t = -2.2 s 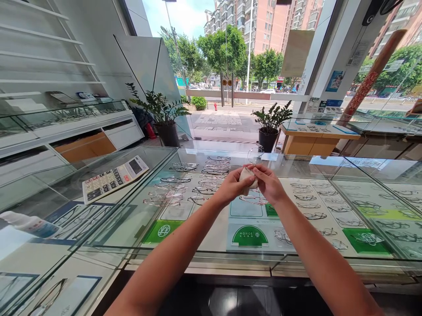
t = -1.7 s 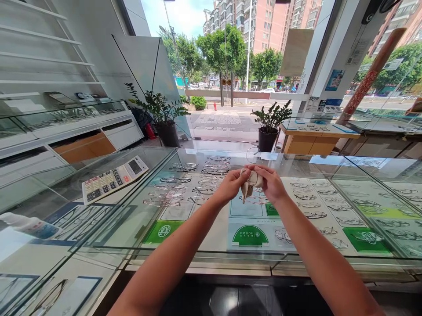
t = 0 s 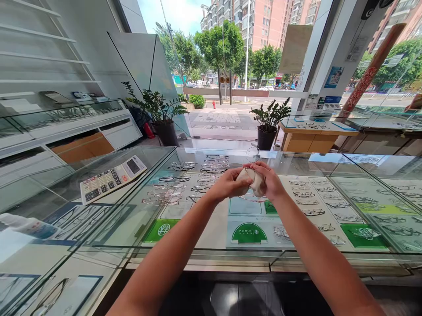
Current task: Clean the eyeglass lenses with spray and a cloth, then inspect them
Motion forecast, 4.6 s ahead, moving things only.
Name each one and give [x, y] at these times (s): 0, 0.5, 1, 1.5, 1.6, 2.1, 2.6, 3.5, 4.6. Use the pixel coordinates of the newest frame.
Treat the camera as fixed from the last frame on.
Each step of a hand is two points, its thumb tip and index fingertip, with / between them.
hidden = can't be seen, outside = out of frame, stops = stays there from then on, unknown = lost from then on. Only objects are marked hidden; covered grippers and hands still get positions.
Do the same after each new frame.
beige cleaning cloth: [251, 180] [249, 183] [248, 184] [247, 181] [247, 184] [250, 181] [248, 179] [255, 169] [273, 220]
thin metal-rimmed eyeglasses: [252, 165] [252, 164] [252, 164] [251, 163] [251, 163] [252, 163] [252, 163] [263, 161] [265, 155]
left hand: [253, 179]/[251, 180] [250, 174]/[250, 181] [249, 168]/[251, 177] [254, 177]/[252, 179] [252, 172]/[251, 178] [253, 178]/[251, 180] [246, 164]/[249, 173] [258, 177]/[265, 167] [275, 230]/[283, 229]
right hand: [252, 165]/[253, 168] [254, 165]/[254, 167] [251, 167]/[251, 168] [251, 166]/[251, 168] [250, 167]/[250, 169] [251, 166]/[252, 168] [255, 163]/[254, 164] [265, 159]/[264, 161] [267, 156]/[264, 159]

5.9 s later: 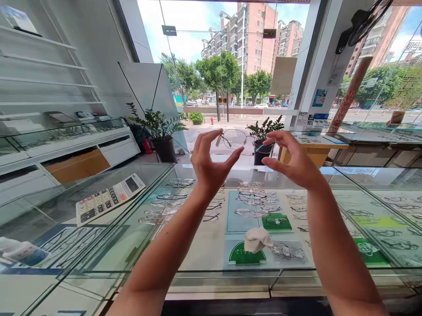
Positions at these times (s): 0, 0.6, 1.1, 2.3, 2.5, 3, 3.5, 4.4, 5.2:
right hand: [261, 161]/[265, 138] [260, 148]/[267, 130] [262, 146]/[267, 130] [266, 144]/[269, 129] [267, 143]/[270, 128] [266, 142]/[269, 125] [265, 143]/[267, 126] [263, 144]/[266, 131] [263, 145]/[266, 132]

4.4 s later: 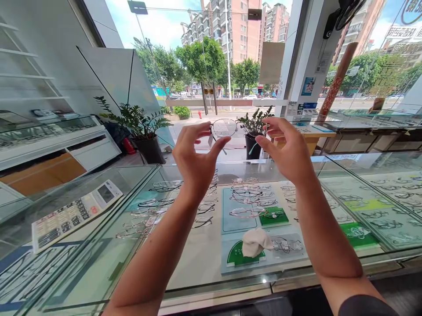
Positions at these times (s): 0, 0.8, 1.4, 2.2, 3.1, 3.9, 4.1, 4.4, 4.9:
right hand: [258, 138]/[260, 122] [258, 139]/[260, 123] [258, 138]/[261, 122] [258, 139]/[259, 123] [259, 138]/[261, 123] [271, 124]/[265, 122] [270, 125]/[267, 126] [268, 126]/[268, 130] [270, 125]/[267, 130]

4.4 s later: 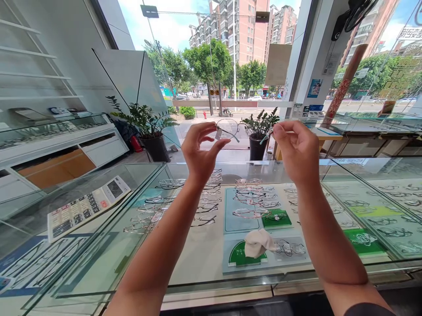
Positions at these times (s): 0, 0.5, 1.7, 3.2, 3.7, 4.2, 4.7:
thin metal-rimmed eyeglasses: [244, 127] [246, 129] [245, 127] [245, 158] [206, 231] [181, 279] [152, 185]
left hand: [230, 140]/[215, 126] [234, 140]/[217, 126] [234, 140]/[220, 123] [240, 169]/[233, 139] [204, 259]/[209, 252] [173, 294]/[179, 286] [153, 193]/[155, 191]
right hand: [275, 127]/[274, 132] [276, 127]/[273, 132] [275, 125]/[265, 122] [249, 162]/[247, 163] [207, 248]/[207, 248] outside/[176, 293] [280, 236]/[279, 235]

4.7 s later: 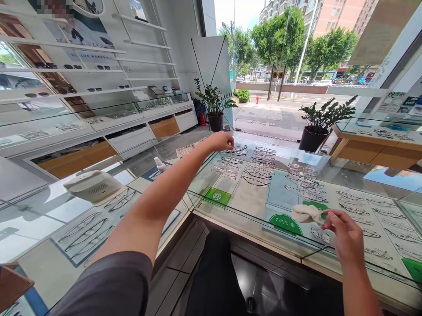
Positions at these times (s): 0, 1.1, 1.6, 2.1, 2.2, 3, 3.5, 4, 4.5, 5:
thin metal-rimmed eyeglasses: [231, 144] [236, 149] [239, 149] [243, 148] stops
black-rimmed eyeglasses: [237, 150] [237, 150] [238, 150] [256, 128] [270, 129] [297, 159] [294, 157] [296, 158] [300, 161] [285, 151]
left hand: [231, 149]/[231, 149] [231, 155]/[234, 154] [234, 152]/[235, 151] [254, 131]/[252, 132] [269, 131]/[265, 133] [296, 161]/[290, 163] [294, 159]/[289, 162] [295, 161]/[290, 164] [298, 163]/[293, 166] [285, 150]/[281, 153]
right hand: [327, 212]/[324, 212] [334, 213]/[327, 216] [337, 214]/[330, 216] [347, 204]/[341, 205] [337, 187]/[332, 189] [296, 164]/[295, 167] [304, 161]/[302, 165] [315, 157]/[316, 156] [304, 160]/[302, 162] [306, 165]/[306, 161]

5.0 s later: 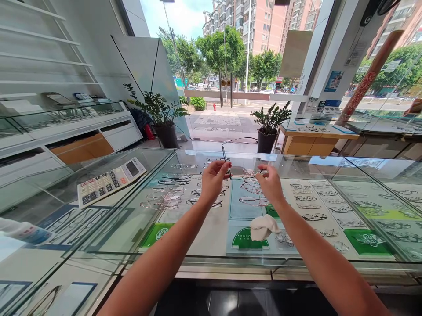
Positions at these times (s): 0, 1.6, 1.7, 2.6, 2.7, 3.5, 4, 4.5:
black-rimmed eyeglasses: [231, 164] [258, 170] [259, 169] [255, 168] [253, 169] [245, 175] [250, 171] [254, 167]
small spray bottle: [25, 232] [17, 237] [18, 233] [226, 169] [223, 171] [227, 176] [230, 177] [231, 176]
left hand: [230, 163]/[229, 165] [53, 225]/[22, 227] [53, 225]/[28, 228] [219, 149]/[230, 172] [216, 152]/[225, 178] [233, 161]/[233, 178] stops
right hand: [257, 173]/[257, 168] [255, 176]/[252, 172] [256, 175]/[252, 172] [254, 174]/[249, 172] [251, 176]/[246, 175] [247, 183]/[239, 183] [252, 178]/[243, 177] [256, 173]/[247, 171]

